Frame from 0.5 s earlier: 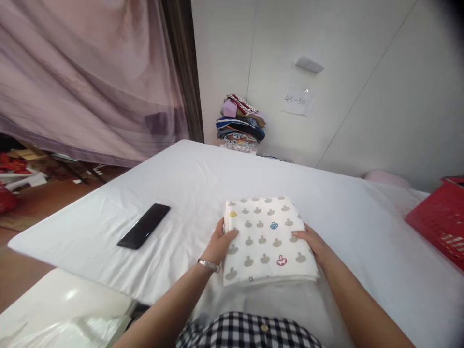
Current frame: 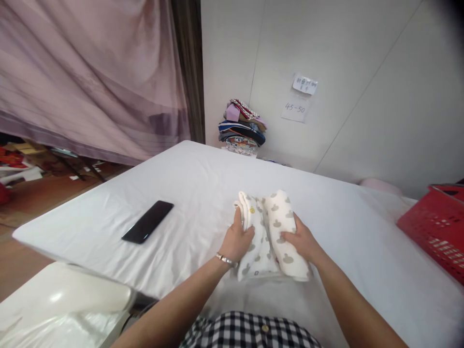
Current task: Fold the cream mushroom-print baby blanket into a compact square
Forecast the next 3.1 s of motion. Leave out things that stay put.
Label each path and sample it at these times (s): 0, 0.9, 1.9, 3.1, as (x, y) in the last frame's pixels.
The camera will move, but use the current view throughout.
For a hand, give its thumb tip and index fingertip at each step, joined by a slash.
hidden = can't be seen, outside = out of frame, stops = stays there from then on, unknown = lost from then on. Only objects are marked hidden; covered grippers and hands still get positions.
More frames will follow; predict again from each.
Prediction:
cream mushroom-print baby blanket: (270, 238) (276, 225) (270, 217) (262, 240)
left hand: (252, 229)/(239, 207) (261, 214)/(246, 194) (238, 214)/(241, 205) (219, 257)/(222, 246)
right hand: (283, 232)/(283, 212) (300, 225)/(312, 196) (300, 234)/(296, 222) (257, 268)/(244, 248)

